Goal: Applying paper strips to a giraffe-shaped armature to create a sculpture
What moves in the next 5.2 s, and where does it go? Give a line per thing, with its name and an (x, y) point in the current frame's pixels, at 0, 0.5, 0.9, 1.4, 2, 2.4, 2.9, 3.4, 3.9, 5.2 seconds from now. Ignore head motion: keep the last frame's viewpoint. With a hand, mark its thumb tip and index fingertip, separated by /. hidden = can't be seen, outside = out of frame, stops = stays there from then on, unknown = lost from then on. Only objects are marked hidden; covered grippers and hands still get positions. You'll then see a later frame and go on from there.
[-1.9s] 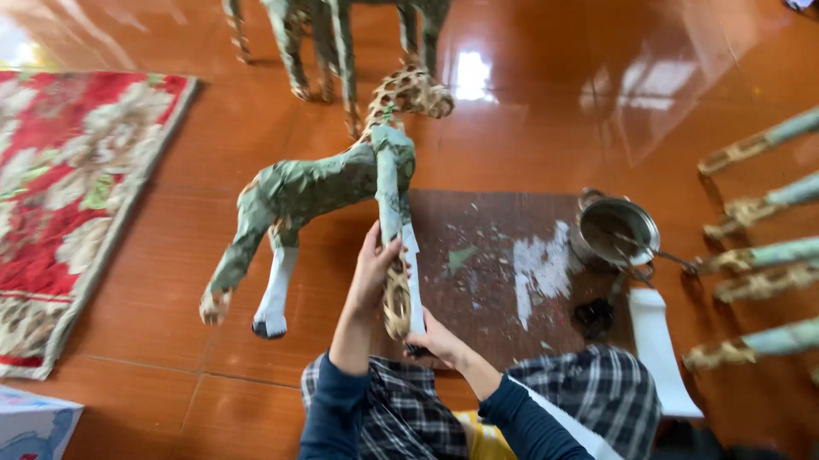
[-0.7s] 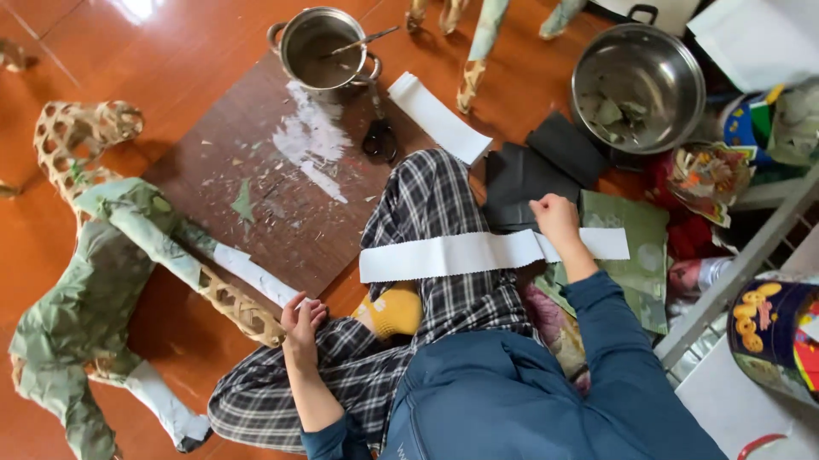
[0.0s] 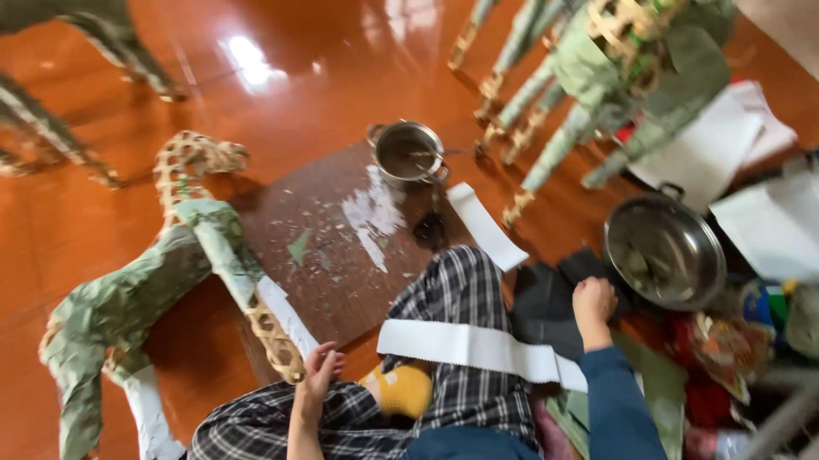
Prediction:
black paper sheet: (591, 276) (586, 275) (519, 250) (356, 347) (364, 328) (377, 316) (373, 318) (369, 318) (351, 323) (368, 331)
left hand: (332, 352)/(337, 343) (334, 350)/(338, 341) (352, 334)/(363, 324) (357, 332)/(365, 318) (351, 332)/(337, 310) (350, 327)/(344, 317) (384, 335)/(379, 316) (382, 332)/(384, 319) (367, 330)/(366, 319) (389, 337)/(388, 331)
right hand: (582, 282)/(586, 287) (597, 297)/(598, 298) (501, 269)/(502, 271) (367, 334)/(362, 318) (406, 299)/(408, 304) (399, 304)/(401, 305) (378, 328)/(381, 328) (376, 324)/(384, 322) outside (372, 332)/(390, 328)

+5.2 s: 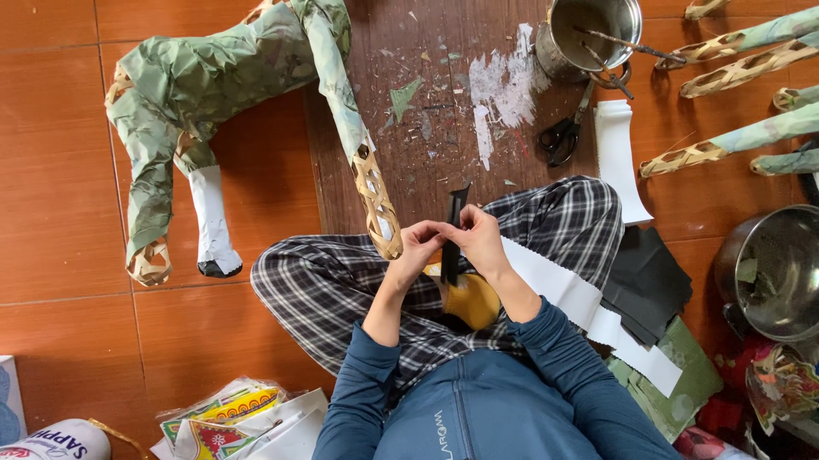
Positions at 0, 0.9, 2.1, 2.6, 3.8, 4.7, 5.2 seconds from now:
bamboo giraffe armature covered in green paper: (253, 64) (253, 64) (225, 60) (221, 68) (227, 48) (233, 52) (240, 51)
black paper sheet: (453, 236) (464, 206) (406, 226) (398, 245) (395, 237) (400, 229) (411, 215)
left hand: (447, 236)/(448, 230) (425, 225)/(427, 201) (391, 208)/(349, 189) (386, 211)/(353, 184) (378, 208)/(349, 168) (377, 205)/(356, 186) (370, 207)/(372, 200)
right hand: (438, 228)/(457, 232) (429, 240)/(431, 233) (402, 149)/(397, 132) (361, 147)/(363, 144) (357, 134)/(356, 145) (377, 181)/(385, 180) (437, 181)/(436, 173)

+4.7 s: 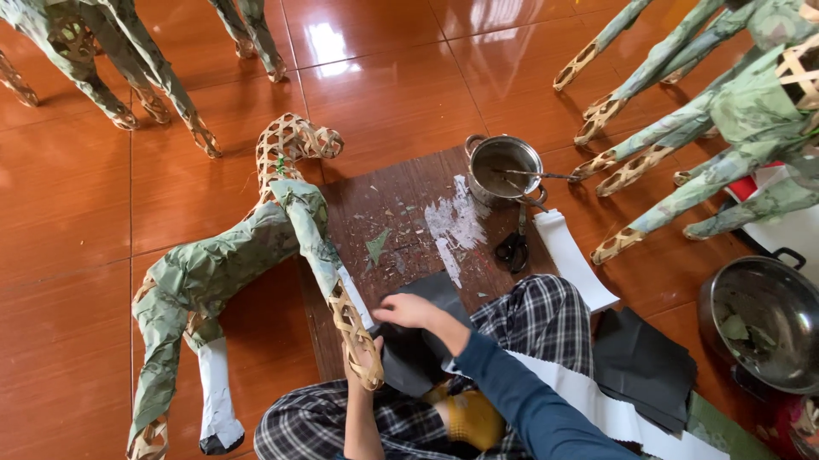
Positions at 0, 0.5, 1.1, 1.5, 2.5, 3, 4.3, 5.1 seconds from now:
bamboo giraffe armature covered in green paper: (248, 245) (253, 243) (253, 243) (253, 243) (253, 243) (253, 243) (260, 253) (267, 245)
black paper sheet: (407, 355) (412, 339) (420, 324) (425, 325) (394, 370) (362, 366) (389, 374) (399, 366)
left hand: (381, 338)/(360, 325) (374, 341)/(376, 334) (385, 338)/(378, 327) (387, 334)/(392, 325) (358, 380)/(379, 372) (365, 411)/(362, 368) (380, 341)/(358, 325) (386, 345)/(361, 322)
right hand: (377, 316)/(384, 313) (426, 303)/(424, 296) (437, 298)/(436, 298) (405, 374)/(395, 347) (454, 351)/(442, 308) (393, 358)/(399, 357) (381, 350)/(380, 349) (406, 393)/(406, 397)

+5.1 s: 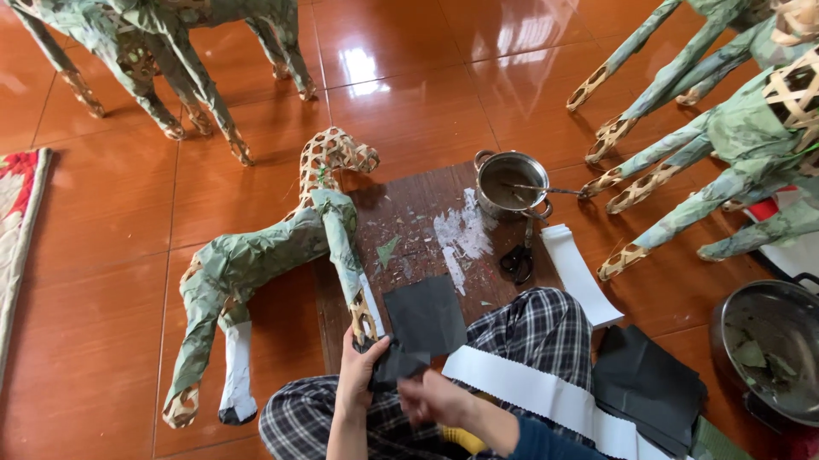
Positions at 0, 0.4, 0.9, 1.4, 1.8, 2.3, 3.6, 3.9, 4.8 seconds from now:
black paper sheet: (397, 364) (387, 366) (384, 370) (380, 374) (380, 373) (380, 375) (378, 368) (381, 364) hidden
long white serrated paper strip: (522, 386) (522, 386) (522, 386) (522, 386) (533, 401) (512, 358) (549, 250) (549, 250) (504, 281)
left hand: (384, 342)/(364, 319) (387, 344)/(375, 328) (385, 346)/(375, 326) (387, 346)/(371, 326) (382, 342)/(371, 328) (381, 345)/(369, 329) (383, 344)/(367, 330) (384, 339)/(369, 330) (323, 326)/(339, 319)
right hand: (400, 391)/(401, 395) (399, 346)/(397, 351) (384, 346)/(382, 336) (395, 334)/(385, 317) (485, 380)/(493, 370) (499, 343)/(486, 327) (490, 207)/(493, 207) (472, 211)/(452, 198) (375, 360)/(363, 339)

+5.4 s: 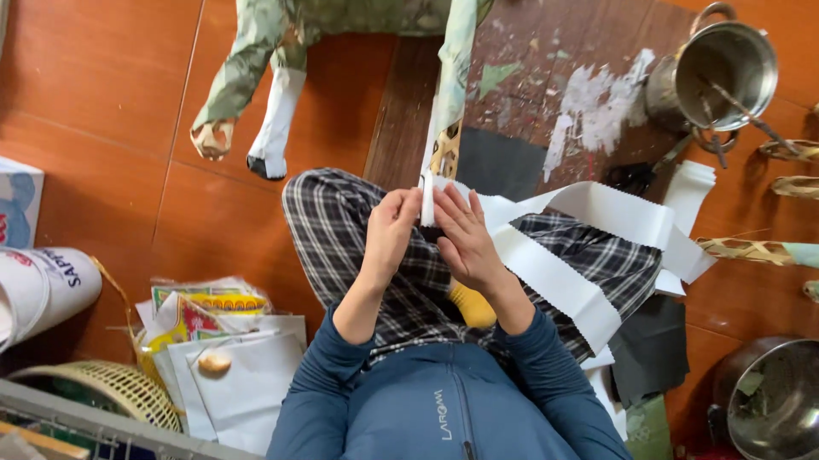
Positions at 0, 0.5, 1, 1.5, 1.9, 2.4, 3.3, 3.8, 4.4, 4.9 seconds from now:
bamboo giraffe armature covered in green paper: (371, 10) (371, 10) (371, 10) (371, 10) (394, 26) outside (426, 5) outside (400, 8) (397, 3)
black paper sheet: hidden (439, 240) (439, 240) hidden hidden hidden (461, 246) (447, 245) (430, 244) (431, 248)
long white serrated paper strip: (576, 202) (569, 203) (570, 216) (582, 218) (573, 224) (602, 209) (494, 196) (560, 119) (502, 186) (546, 197)
left hand: (417, 191)/(424, 204) (424, 199)/(425, 203) (419, 206)/(422, 209) (467, 254)/(429, 193) (470, 230)/(432, 187) (471, 217)/(447, 183) (427, 190)/(382, 148) (497, 183)/(503, 139) (464, 202)/(443, 195) (462, 207)/(444, 187)
right hand: (438, 239)/(429, 202) (482, 238)/(468, 277) (462, 217)/(467, 242) (466, 209)/(472, 238) (458, 218)/(460, 239) (479, 191)/(470, 180) (452, 195)/(466, 163) (489, 170)/(481, 209) (532, 192)/(515, 203) (454, 182)/(445, 179)

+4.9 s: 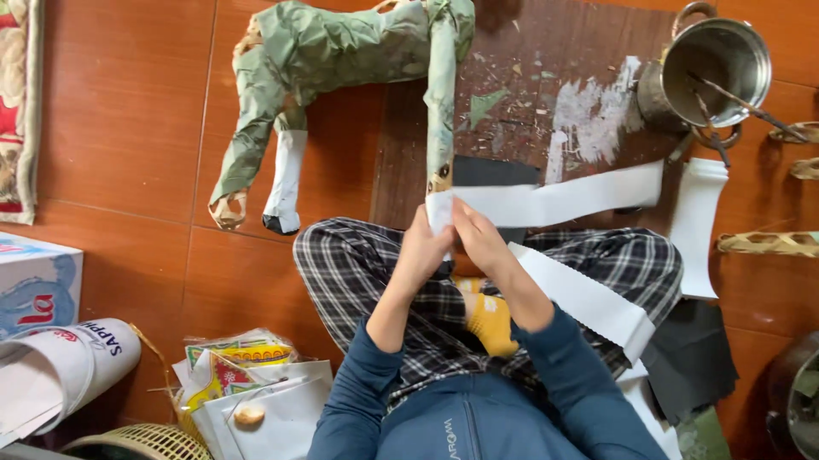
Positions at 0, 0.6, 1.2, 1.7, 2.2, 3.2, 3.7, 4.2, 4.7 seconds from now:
bamboo giraffe armature covered in green paper: (369, 49) (365, 55) (373, 59) (373, 45) (356, 39) (373, 62) (365, 47) (372, 57) (365, 49)
long white serrated paper strip: (544, 204) (375, 165) (464, 189) (469, 167) (440, 177) (491, 162) (439, 175) (435, 177) (438, 143)
left hand: (460, 226)/(441, 208) (386, 141)/(330, 121) (469, 200)/(429, 180) (450, 213)/(424, 184) (487, 224)/(424, 175) (465, 178)/(432, 161) (457, 176)/(432, 151) (429, 163)/(381, 107) (432, 116)/(401, 100)
right hand: (449, 204)/(442, 200) (423, 208)/(446, 175) (460, 200)/(465, 215) (439, 193)/(439, 184) (407, 170)/(414, 160) (465, 165)/(471, 191) (446, 150)/(435, 155) (440, 117)/(420, 132) (460, 128)/(454, 157)

